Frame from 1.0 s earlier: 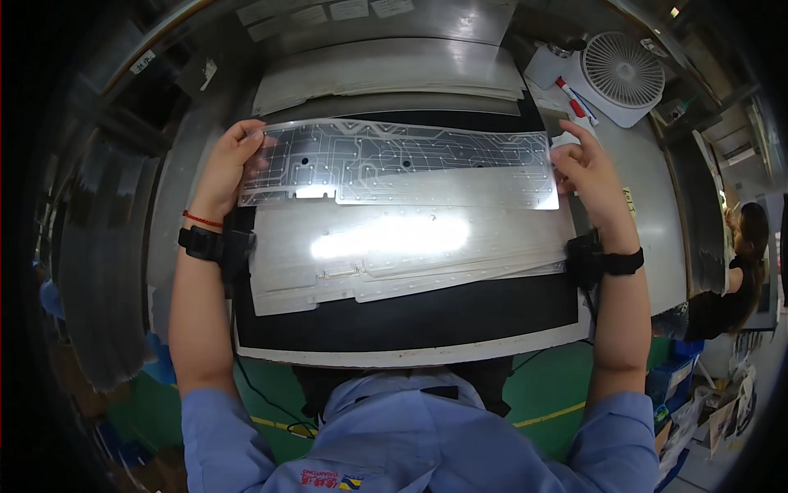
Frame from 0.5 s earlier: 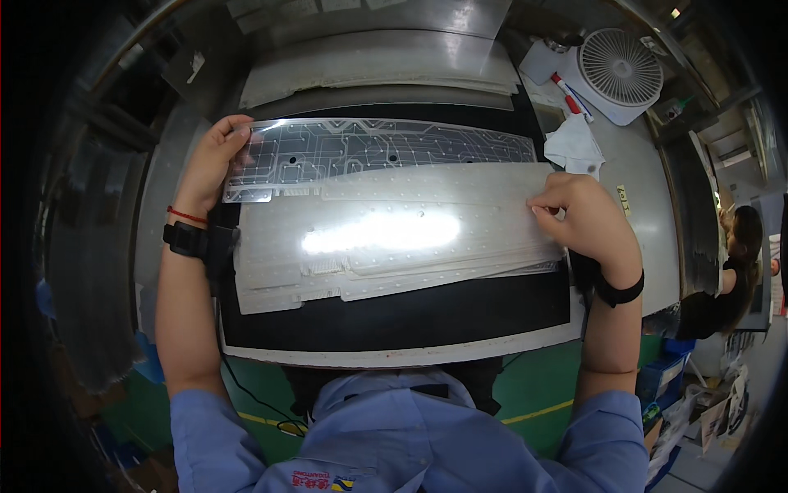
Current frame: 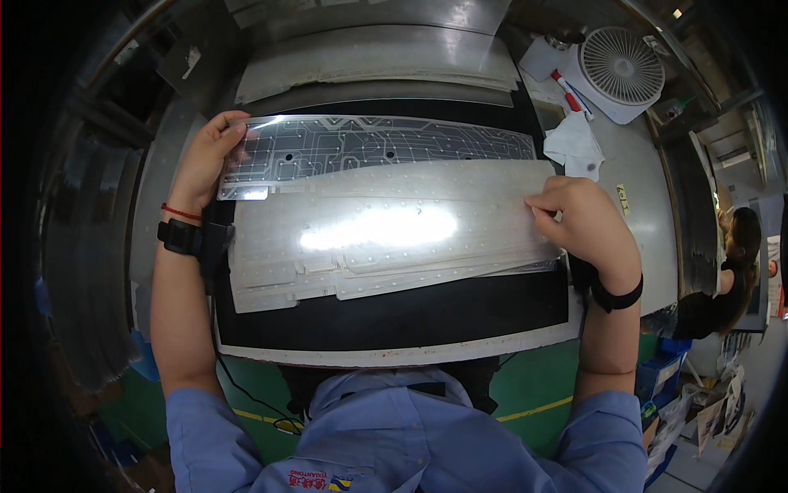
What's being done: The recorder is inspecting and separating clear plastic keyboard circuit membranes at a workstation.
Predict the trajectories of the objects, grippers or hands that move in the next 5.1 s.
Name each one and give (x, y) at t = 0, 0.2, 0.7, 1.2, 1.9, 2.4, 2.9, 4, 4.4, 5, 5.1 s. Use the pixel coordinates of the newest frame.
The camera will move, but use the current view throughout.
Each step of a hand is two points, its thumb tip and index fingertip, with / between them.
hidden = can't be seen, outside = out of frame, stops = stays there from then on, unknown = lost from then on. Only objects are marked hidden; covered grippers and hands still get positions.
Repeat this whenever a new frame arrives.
clear keyboard circuit membrane: (382, 150) (381, 151) (381, 150) (382, 151) (372, 84) (363, 55) stops
clear keyboard circuit membrane: (394, 212) (394, 212) (394, 212) (394, 212) (394, 212) (394, 208) (396, 202) (394, 202) (393, 203) (391, 196) (393, 196)
left hand: (243, 125)/(250, 119) (243, 125)/(250, 120) (243, 125)/(250, 120) (236, 141)/(249, 147) (226, 113)/(241, 101) (276, 166)/(286, 159) (275, 188)/(279, 188) (275, 189)/(277, 188) (276, 187)/(275, 190) (276, 159)/(271, 176) (286, 165)/(273, 184)
right hand: (542, 213)/(539, 208) (541, 213)/(539, 209) (542, 216)/(541, 213) (543, 216)/(543, 214) (552, 165)/(554, 151) (558, 154)/(553, 150) (566, 142)/(561, 135) stops

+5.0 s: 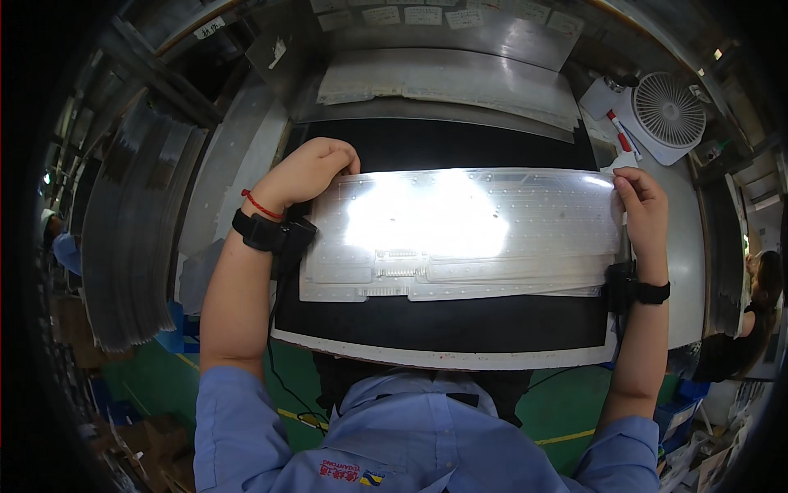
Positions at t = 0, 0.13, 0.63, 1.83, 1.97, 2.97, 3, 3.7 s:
clear keyboard circuit membrane: (464, 213) (465, 213) (465, 209) (474, 145) (461, 105) (470, 81) stops
left hand: (360, 162)/(352, 178) (369, 170)/(353, 185) (349, 142)/(350, 157) (326, 115)/(339, 116) (311, 110)/(325, 106) (402, 224)/(413, 216) (404, 230)/(416, 223) (407, 236)/(421, 229)

